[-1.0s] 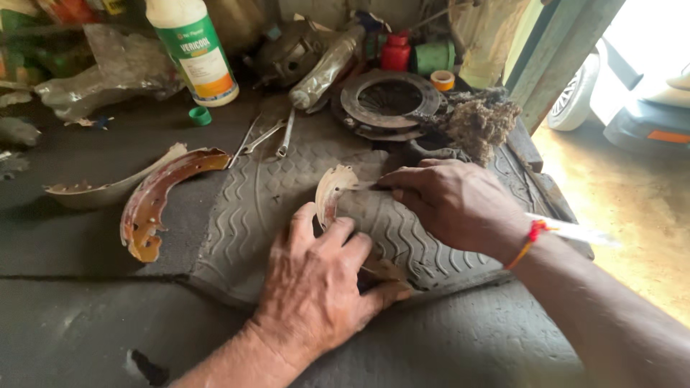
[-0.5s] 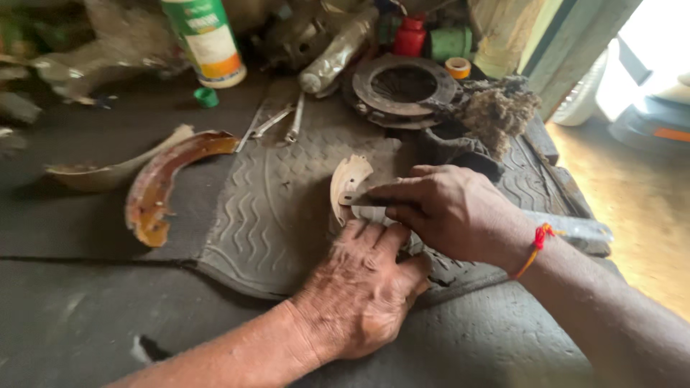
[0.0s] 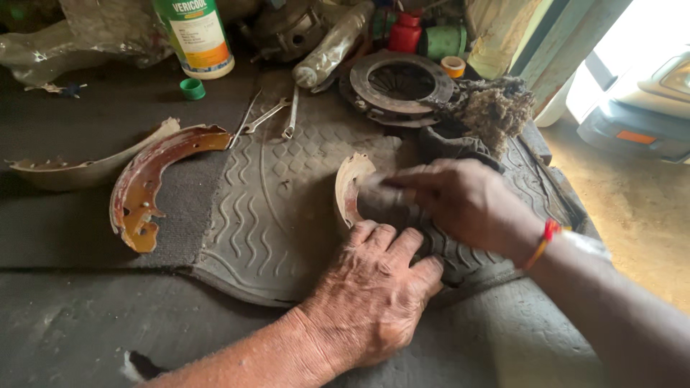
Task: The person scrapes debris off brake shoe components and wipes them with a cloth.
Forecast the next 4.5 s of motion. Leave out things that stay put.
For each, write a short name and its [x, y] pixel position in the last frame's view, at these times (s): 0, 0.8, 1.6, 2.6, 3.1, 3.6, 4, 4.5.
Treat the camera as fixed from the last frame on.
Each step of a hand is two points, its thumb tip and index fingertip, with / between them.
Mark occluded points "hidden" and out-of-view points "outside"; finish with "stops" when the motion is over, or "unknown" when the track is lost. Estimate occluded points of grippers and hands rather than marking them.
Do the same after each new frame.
long flat metal scraper blade: [566, 239] [547, 230] [551, 211] [576, 215] [551, 208] [561, 198] [556, 212] [561, 217]
left hand: [427, 291]/[424, 277] [434, 292]/[433, 283] [433, 287]/[433, 276] [430, 288]/[431, 274] [446, 285]/[433, 271] [451, 295]/[426, 277] [445, 286]/[422, 285] [435, 286]/[420, 283]
right hand: [407, 198]/[388, 183] [397, 200]/[375, 183] [400, 184]/[388, 171] [423, 186]/[393, 174] [414, 179]/[399, 166] [409, 193]/[404, 177] [401, 186]/[397, 173] [403, 181]/[406, 176]

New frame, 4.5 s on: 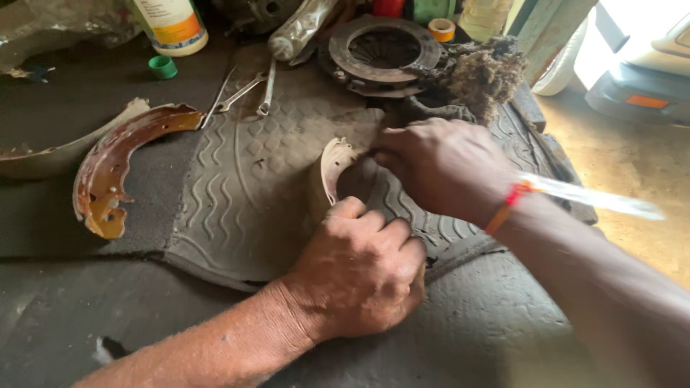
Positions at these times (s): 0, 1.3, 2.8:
right hand: [378, 158]/[382, 152] [370, 159]/[373, 149] [383, 175]/[379, 165]

